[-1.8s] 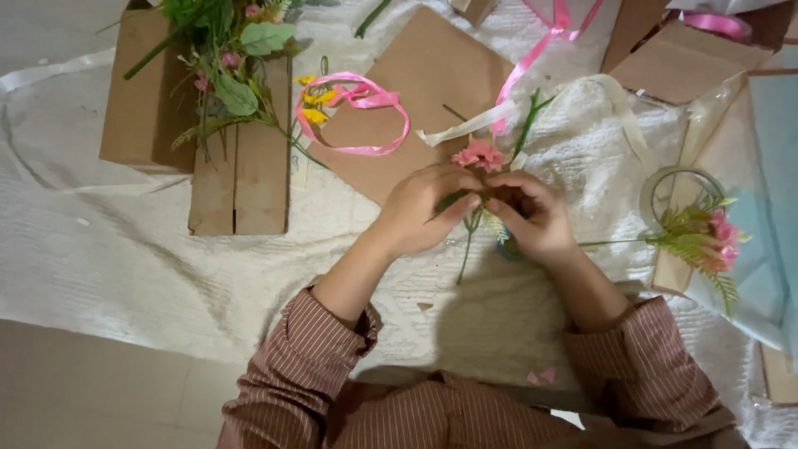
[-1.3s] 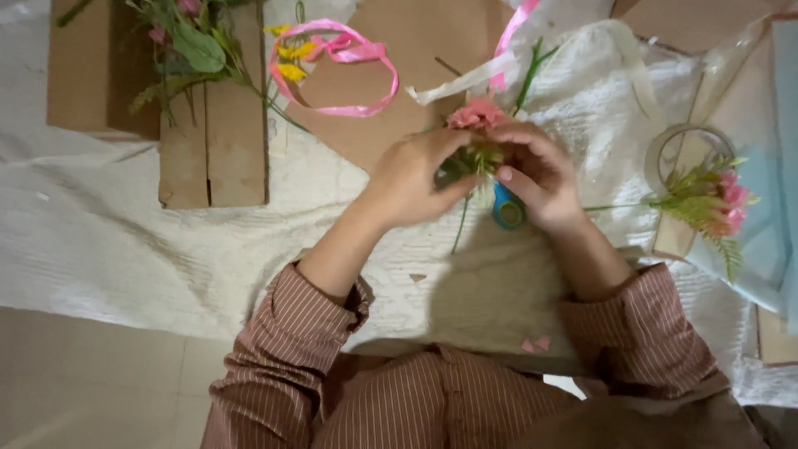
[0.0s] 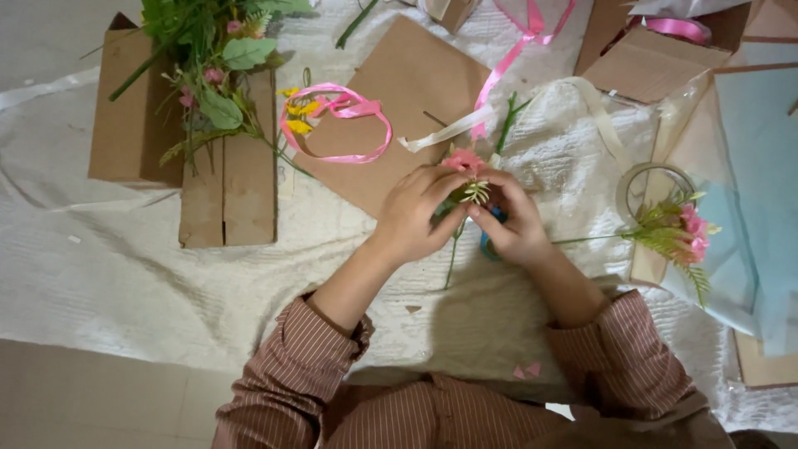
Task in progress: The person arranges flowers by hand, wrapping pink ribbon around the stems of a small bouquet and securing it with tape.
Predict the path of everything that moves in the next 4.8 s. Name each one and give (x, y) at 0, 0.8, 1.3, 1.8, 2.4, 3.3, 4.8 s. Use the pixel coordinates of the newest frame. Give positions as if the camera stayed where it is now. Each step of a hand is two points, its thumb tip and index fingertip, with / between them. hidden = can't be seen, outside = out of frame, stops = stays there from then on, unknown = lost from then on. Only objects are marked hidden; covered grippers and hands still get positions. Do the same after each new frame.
left hand: (468, 206)/(473, 174) (474, 210)/(471, 189) (482, 215)/(469, 188) (471, 200)/(465, 178) (469, 200)/(474, 179) (473, 206)/(474, 192) (467, 197)/(472, 194)
right hand: (473, 208)/(480, 174) (474, 202)/(478, 191) (479, 194)/(475, 195) (476, 200)/(472, 188) (472, 200)/(476, 188) (475, 193)/(480, 187) (474, 198)/(474, 187)

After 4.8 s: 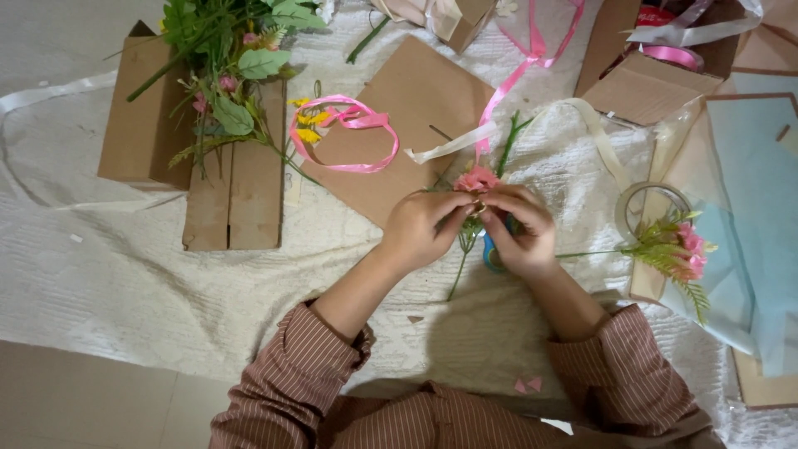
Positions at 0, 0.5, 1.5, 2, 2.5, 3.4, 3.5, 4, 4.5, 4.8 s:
left hand: (472, 208)/(476, 206) (477, 215)/(474, 205) (474, 212)/(474, 208) (480, 217)/(483, 207) (488, 221)/(472, 211) (478, 212)/(478, 203) (477, 213)/(479, 203) (479, 211)/(482, 194) (483, 214)/(482, 193) (485, 219)/(484, 197)

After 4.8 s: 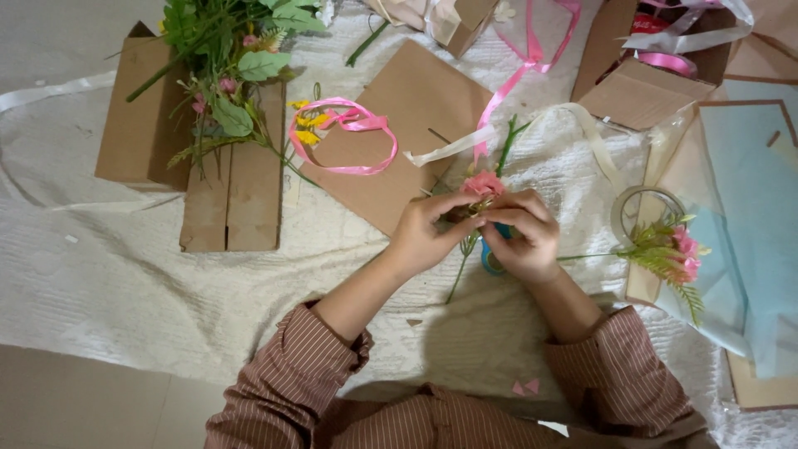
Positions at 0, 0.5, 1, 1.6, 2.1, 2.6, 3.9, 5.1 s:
left hand: (484, 220)/(483, 199) (475, 214)/(488, 200) (473, 214)/(489, 206) (466, 209)/(485, 208) (482, 218)/(481, 202) (477, 214)/(470, 196) (483, 219)/(473, 189) (481, 211)/(481, 184)
right hand: (478, 212)/(480, 214) (486, 222)/(500, 211) (474, 217)/(482, 190) (474, 219)/(478, 200) (471, 210)/(476, 192) (469, 218)/(485, 199) (472, 213)/(479, 193) (470, 206)/(479, 174)

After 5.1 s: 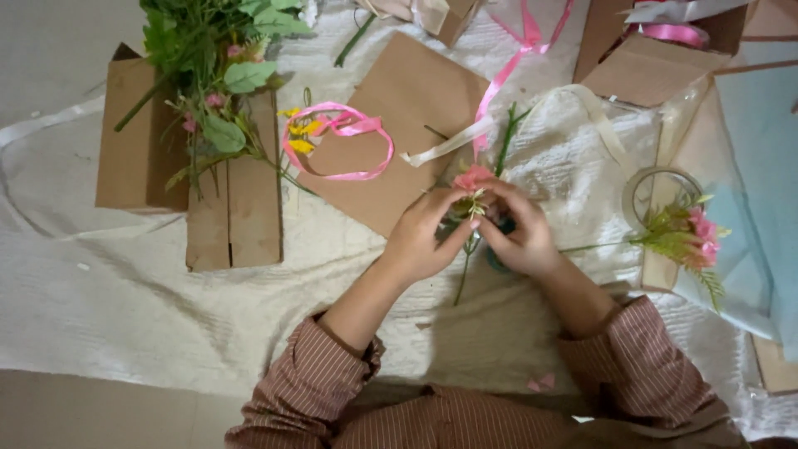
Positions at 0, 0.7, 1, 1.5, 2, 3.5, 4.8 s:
pink artificial flower stem with leaves and fern: (471, 223) (468, 223) (467, 218) (467, 227) (468, 229) (468, 203) (470, 201)
left hand: (476, 220)/(474, 192) (474, 229)/(473, 200) (470, 215)/(471, 188) (469, 217)/(464, 193) (468, 202)/(463, 183) (471, 159)/(468, 161) (472, 156)/(470, 145)
right hand: (465, 214)/(472, 181) (467, 227)/(470, 196) (464, 216)/(469, 185) (467, 217)/(471, 188) (465, 213)/(466, 198) (482, 154)/(471, 172) (464, 168)/(479, 152)

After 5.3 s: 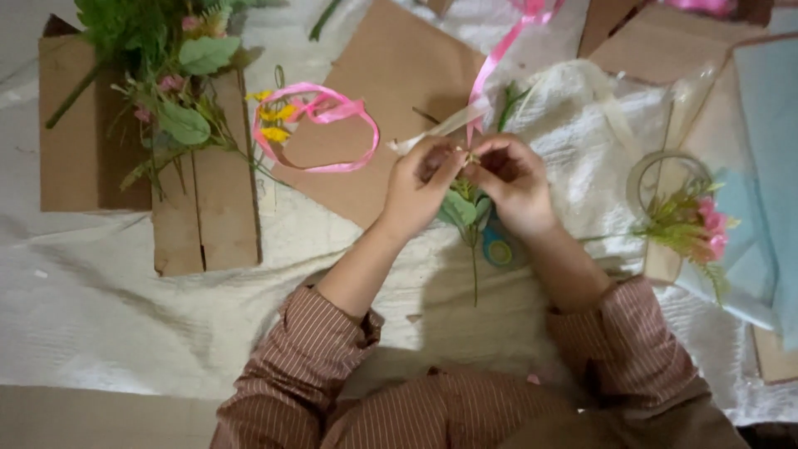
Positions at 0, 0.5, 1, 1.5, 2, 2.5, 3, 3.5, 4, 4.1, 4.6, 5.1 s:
left hand: (463, 152)/(461, 143) (465, 160)/(455, 154) (481, 174)/(466, 153) (480, 170)/(468, 155) (475, 179)/(471, 166) (478, 176)/(465, 149) (466, 180)/(459, 148) (469, 182)/(461, 153) (472, 191)/(464, 160) (472, 186)/(462, 158) (472, 171)/(457, 150) (484, 173)/(473, 160)
right hand: (459, 168)/(473, 150) (453, 177)/(467, 161) (465, 176)/(471, 173) (492, 157)/(479, 140) (473, 164)/(474, 144) (471, 170)/(478, 145) (470, 166)/(478, 153) (477, 163)/(480, 147) (467, 178)/(480, 156) (479, 169)/(481, 153) (480, 192)/(479, 141) (472, 162)/(482, 146)

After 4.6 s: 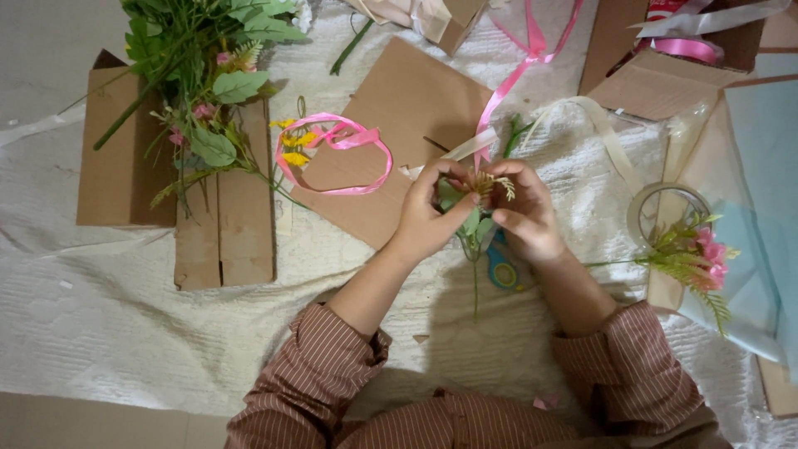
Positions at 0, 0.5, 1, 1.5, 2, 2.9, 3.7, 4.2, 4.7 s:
left hand: (482, 194)/(468, 174) (493, 196)/(483, 183) (488, 204)/(480, 199) (487, 189)/(479, 173) (486, 196)/(481, 190) (482, 186)/(479, 175) (486, 193)/(484, 178) (483, 185)/(481, 177) (480, 190)/(481, 185)
right hand: (489, 213)/(488, 166) (481, 185)/(491, 171) (503, 171)/(506, 171) (494, 179)/(498, 176) (500, 171)/(503, 171) (496, 180)/(497, 175) (491, 174)/(496, 178) (487, 183)/(492, 182) (495, 175)/(493, 182)

